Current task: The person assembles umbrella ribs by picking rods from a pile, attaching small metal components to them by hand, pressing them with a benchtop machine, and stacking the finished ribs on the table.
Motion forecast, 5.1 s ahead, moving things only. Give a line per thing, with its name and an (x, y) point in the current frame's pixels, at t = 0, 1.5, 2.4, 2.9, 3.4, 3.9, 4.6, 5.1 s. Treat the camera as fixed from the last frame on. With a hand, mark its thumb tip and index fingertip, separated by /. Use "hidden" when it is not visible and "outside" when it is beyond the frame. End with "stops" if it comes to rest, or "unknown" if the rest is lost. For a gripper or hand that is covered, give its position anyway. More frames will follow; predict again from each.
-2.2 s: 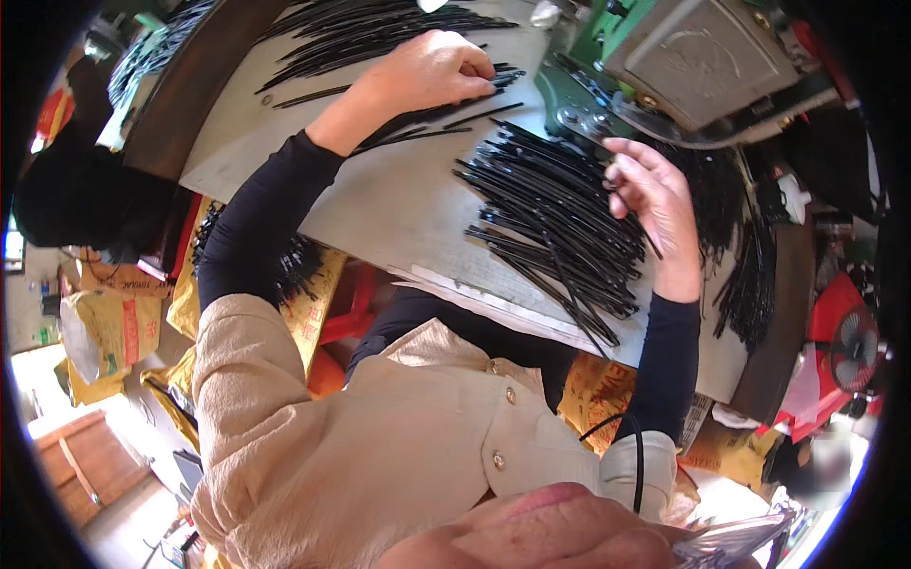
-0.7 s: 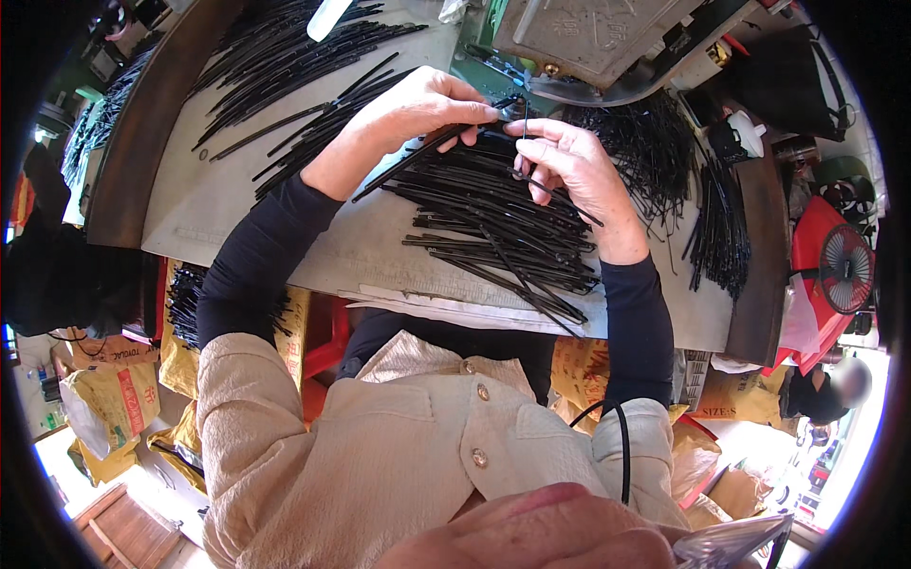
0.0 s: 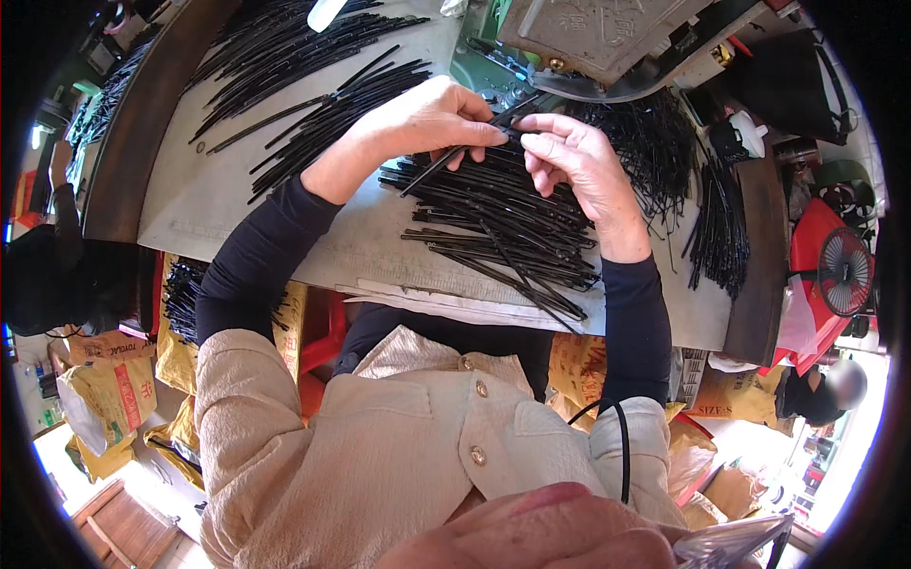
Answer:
black umbrella rib: (470, 139) (518, 91) hidden hidden hidden hidden hidden hidden
black umbrella rib: hidden hidden hidden (349, 108) (392, 116) (438, 115) (440, 107) (438, 101)
left hand: (504, 136)/(484, 146) (507, 89)/(497, 103) (443, 101)/(432, 91) (410, 99)/(406, 86) (448, 107)/(441, 93) (475, 106)/(474, 96) (474, 109)/(473, 98) (473, 100)/(470, 90)
right hand: (532, 136)/(519, 128) (587, 103)/(574, 98) (623, 124)/(615, 115) (618, 160)/(621, 154) (604, 145)/(609, 140) (616, 142)/(618, 140) (607, 147)/(610, 143) (615, 155)/(615, 152)

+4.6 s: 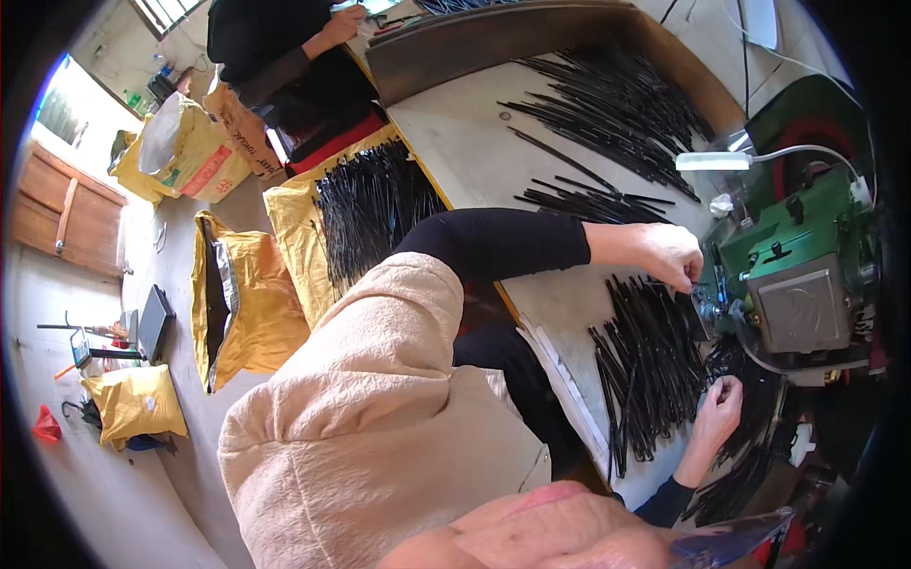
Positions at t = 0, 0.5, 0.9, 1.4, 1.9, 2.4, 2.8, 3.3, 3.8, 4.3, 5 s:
right hand: (721, 380)/(724, 379) (721, 389)/(722, 387) (718, 392)/(723, 389) (720, 391)/(723, 387) (725, 388)/(729, 380) (733, 395)/(739, 389) (743, 430)/(748, 422) (727, 447)/(729, 443) (726, 421)/(727, 409) (728, 415)/(730, 403) (719, 391)/(717, 378)

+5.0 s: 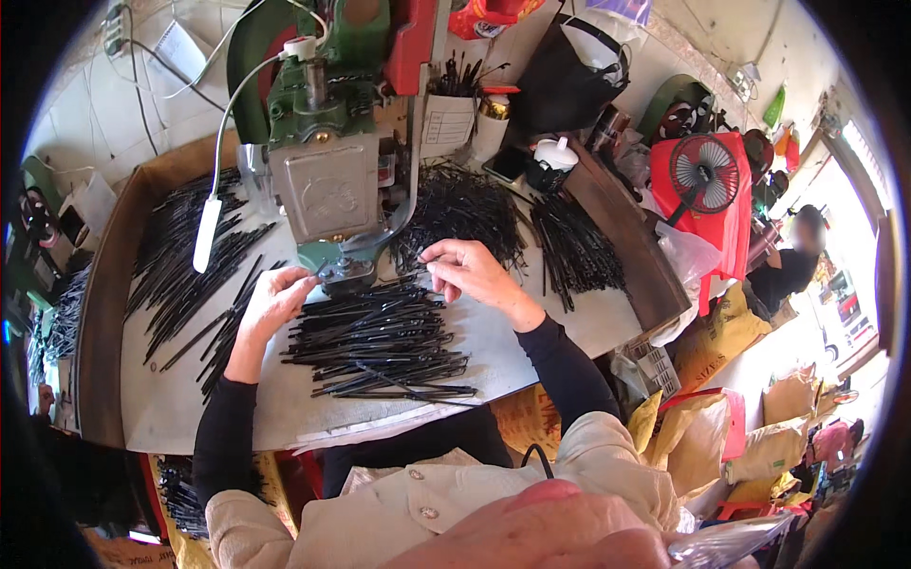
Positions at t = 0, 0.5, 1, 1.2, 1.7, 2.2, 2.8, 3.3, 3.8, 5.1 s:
black umbrella rib: (288, 294) (313, 296) (316, 300) (317, 297) (319, 285) (321, 286) (331, 280) (405, 261) (430, 262) (409, 307)
black umbrella rib: (208, 329) (208, 329) (208, 329) (208, 329) (208, 329) (208, 329) (208, 329) (208, 329) (214, 318) (306, 312)
thin hooked metal wire: (423, 266) (375, 263) (362, 272) (363, 271) (362, 257) (368, 260) (367, 251) hidden hidden hidden
left hand: (313, 280)/(316, 287) (330, 274)/(337, 280) (333, 276)/(344, 280) (334, 273)/(345, 277) (338, 257)/(347, 265) (340, 263)/(349, 267) (339, 265)/(351, 270) (319, 268)/(316, 272) (212, 310)/(215, 306) (336, 276)/(334, 263)
right hand: (432, 268)/(423, 265) (394, 272)/(385, 271) (382, 281)/(372, 280) (382, 278)/(373, 277) (380, 267)/(373, 266) (383, 269)/(375, 268) (392, 255)/(383, 249) (428, 221)/(415, 223) (426, 218)/(415, 220) (369, 272)/(361, 278)

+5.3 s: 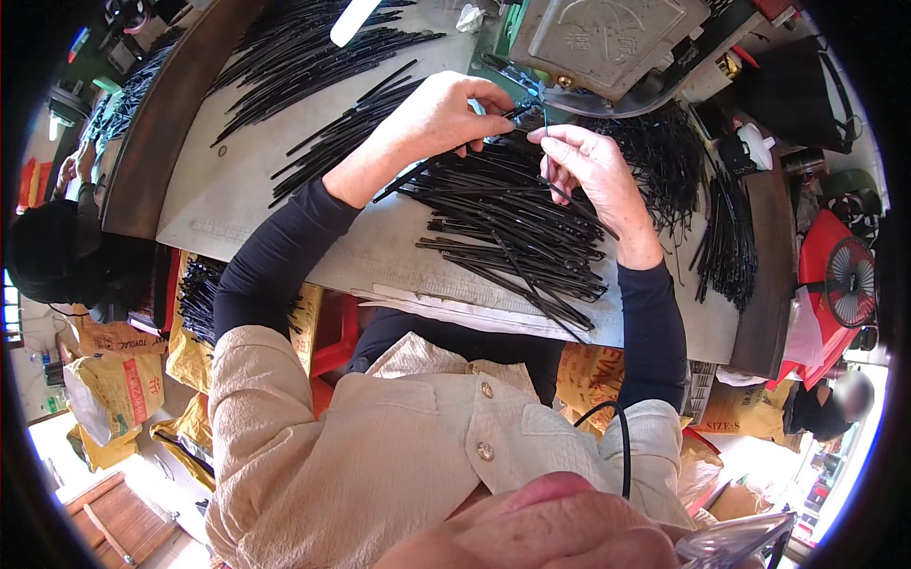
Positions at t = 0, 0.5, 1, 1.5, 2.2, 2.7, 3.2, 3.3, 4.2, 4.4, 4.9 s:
black umbrella rib: (574, 203) (574, 203) (576, 203) (552, 202) (516, 200) (516, 200) (516, 200) (516, 200) (516, 200) (516, 200) hidden
black umbrella rib: (448, 149) (452, 152) (445, 147) (466, 158) (522, 129) (533, 102) (532, 99) (533, 101) (533, 106) (532, 102) (521, 157)
thin hooked metal wire: (545, 121) (542, 123) (543, 125) (513, 164) hidden hidden hidden hidden hidden hidden hidden
left hand: (506, 128)/(509, 111) (512, 130)/(506, 119) (514, 126)/(503, 137) (521, 132)/(503, 149) (522, 142)/(500, 157) (510, 100)/(498, 119) (509, 101)/(499, 118) (510, 104)/(500, 120) (515, 104)/(501, 119) (513, 104)/(504, 116) (495, 154)/(493, 141)
right hand: (551, 140)/(533, 141) (547, 142)/(533, 145) (550, 142)/(534, 144) (530, 172)/(520, 172) (576, 128)/(559, 127) (602, 117)/(585, 112) (602, 117)/(586, 111) (604, 117)/(587, 111) (604, 119)/(589, 117) (612, 120)/(597, 114) (583, 182)/(577, 172)

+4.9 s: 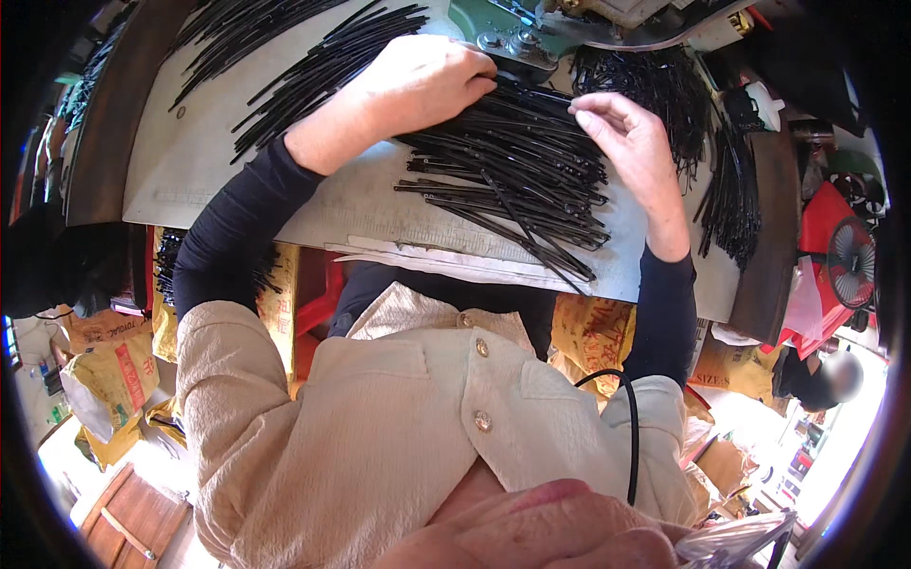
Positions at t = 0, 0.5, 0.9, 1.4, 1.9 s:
bunch of black umbrella ribs: (505, 168) (494, 181) (504, 161) (561, 183) (686, 159)
left hand: (483, 85)/(480, 72) (479, 94)/(483, 86) (466, 76)/(471, 70) (357, 64)/(366, 67) (648, 206)/(634, 112)
right hand: (583, 118)/(576, 108) (518, 227)/(507, 121) (521, 175)/(508, 127) (530, 190)/(534, 149) (601, 151)/(639, 111)

